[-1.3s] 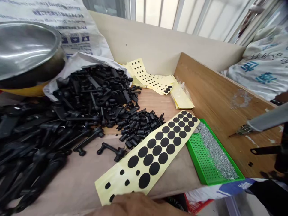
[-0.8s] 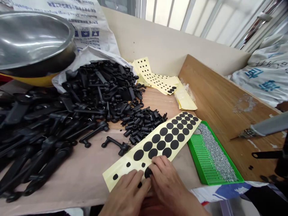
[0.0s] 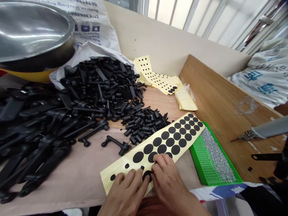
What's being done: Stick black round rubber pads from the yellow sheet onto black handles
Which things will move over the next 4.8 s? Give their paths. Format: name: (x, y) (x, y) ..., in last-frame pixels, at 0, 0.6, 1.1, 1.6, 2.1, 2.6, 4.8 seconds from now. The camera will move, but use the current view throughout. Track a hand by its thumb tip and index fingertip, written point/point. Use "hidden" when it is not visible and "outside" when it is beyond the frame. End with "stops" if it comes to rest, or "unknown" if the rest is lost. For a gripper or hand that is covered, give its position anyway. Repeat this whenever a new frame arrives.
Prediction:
black crank handle: (116, 143) (119, 145) (123, 155) (126, 160) (128, 162) (127, 164) hidden
black round rubber pad: (147, 176) (145, 187) (149, 167) (142, 161) (142, 159) (140, 161) hidden
left hand: (140, 189)/(148, 179) (113, 156)/(124, 144) (109, 164)/(127, 154) (129, 162)/(136, 151) (130, 166)/(137, 153) (130, 169)/(139, 155) unknown
right hand: (157, 173)/(152, 177) (157, 182)/(155, 186) (154, 167)/(158, 170) (146, 161)/(150, 163) (146, 159)/(150, 162) (146, 160)/(149, 163) (148, 158)/(143, 156)

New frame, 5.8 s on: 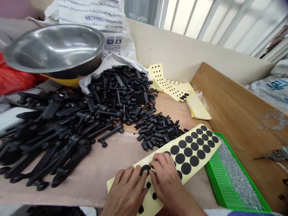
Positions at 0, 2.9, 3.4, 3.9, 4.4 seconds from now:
yellow sheet of black round pads: (168, 163) (175, 160) stops
black crank handle: (111, 134) (147, 173) (140, 183) stops
black round rubber pad: (145, 170) (189, 166) (170, 174) (162, 174) (163, 175)
left hand: (143, 183)/(147, 173) (148, 171)/(148, 165) (149, 169)/(151, 166) (149, 170)/(152, 167) (153, 174)/(154, 170)
right hand: (154, 171)/(150, 173) (167, 165)/(164, 164) (163, 169)/(166, 173) (160, 169)/(163, 174) (159, 170)/(162, 174)

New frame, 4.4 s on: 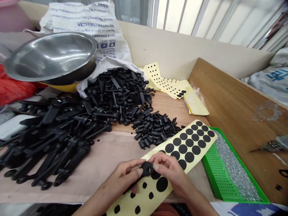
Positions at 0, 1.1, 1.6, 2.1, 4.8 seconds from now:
yellow sheet of black round pads: (169, 157) (169, 157) (169, 157) (162, 163) (165, 161)
black crank handle: (136, 179) (132, 172) (124, 190) hidden hidden
black round rubber pad: (148, 169) (142, 167) (130, 183) hidden hidden
left hand: (147, 170)/(150, 167) (142, 169)/(143, 164) unknown
right hand: (153, 166)/(156, 170) (159, 159)/(152, 157) (133, 194)/(123, 178) (159, 171)/(154, 171) unknown

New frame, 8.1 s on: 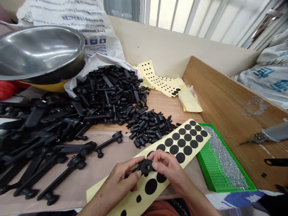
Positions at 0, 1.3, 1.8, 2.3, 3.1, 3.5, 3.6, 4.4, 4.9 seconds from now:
yellow sheet of black round pads: (160, 161) (160, 161) (160, 161) (157, 165) (154, 165) (153, 166) (153, 166) (155, 163) (155, 163)
black crank handle: (135, 171) (134, 172) (117, 196) hidden hidden hidden hidden hidden hidden
black crank handle: (108, 143) (108, 143) (108, 143) (108, 143) (108, 143) (108, 143) (108, 143) (111, 140) (129, 170)
black round rubber pad: (146, 166) (142, 170) (126, 191) hidden hidden hidden hidden hidden hidden
black round rubber pad: (151, 187) (151, 187) (151, 187) (151, 187) (146, 189) (145, 190) (145, 190) (148, 191) (154, 167)
left hand: (143, 172)/(147, 158) (142, 167)/(142, 164) (124, 194)/(127, 184) (130, 210)/(139, 198) (146, 195)/(150, 185) (145, 195)/(150, 185) (145, 195)/(150, 185) (112, 142)/(117, 139) (131, 172)/(133, 162)
right hand: (152, 165)/(155, 168) (153, 162)/(147, 165) (132, 182)/(121, 181) (159, 183)/(152, 184) (158, 181)/(154, 185) (158, 181)/(154, 184) (157, 181)/(155, 187) (156, 185)/(160, 188) (159, 165)/(163, 168)

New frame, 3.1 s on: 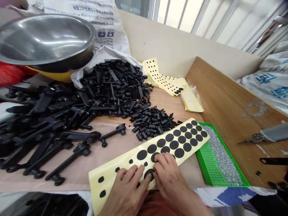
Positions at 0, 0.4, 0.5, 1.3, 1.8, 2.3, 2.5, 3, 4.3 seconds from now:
yellow sheet of black round pads: (155, 157) (155, 157) (154, 157) (159, 152) stops
black crank handle: (112, 134) (112, 134) (112, 134) (115, 132) (131, 160) (134, 162) stops
black round rubber pad: (150, 175) (149, 175) (149, 175) (154, 175) (167, 147) (156, 147) (154, 148) (149, 153) (145, 153)
left hand: (147, 184)/(150, 175) (146, 184)/(150, 176) (146, 183)/(150, 176) (116, 133)/(120, 131) (133, 161)/(136, 153) (140, 166)/(147, 153) (139, 167)/(148, 153) (139, 165)/(147, 153) (145, 158)/(147, 156)
right hand: (158, 172)/(155, 176) (158, 172)/(155, 175) (157, 172)/(155, 177) (156, 175)/(160, 178) (162, 155)/(165, 159) (154, 157)/(157, 160) (154, 158)/(156, 160) (152, 158)/(156, 162) (147, 162)/(150, 164)

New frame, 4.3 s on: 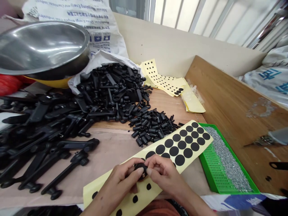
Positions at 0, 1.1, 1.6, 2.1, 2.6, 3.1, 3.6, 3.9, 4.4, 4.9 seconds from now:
black crank handle: (65, 173) (65, 173) (65, 173) (65, 173) (65, 173) (96, 178) (128, 173) (130, 173) (128, 175) (128, 174)
black round rubber pad: (141, 162) (141, 162) (141, 162) (139, 165) (133, 177) (139, 167) (140, 166) (140, 167) (139, 169) (138, 168)
right hand: (147, 171)/(150, 174) (154, 165)/(149, 167) (146, 164)/(143, 166) (147, 164)/(144, 168) (144, 172)/(143, 178) (145, 165)/(149, 168) (147, 164)/(151, 167) (147, 165)/(151, 167) (145, 167)/(149, 169) (145, 167)/(148, 170)

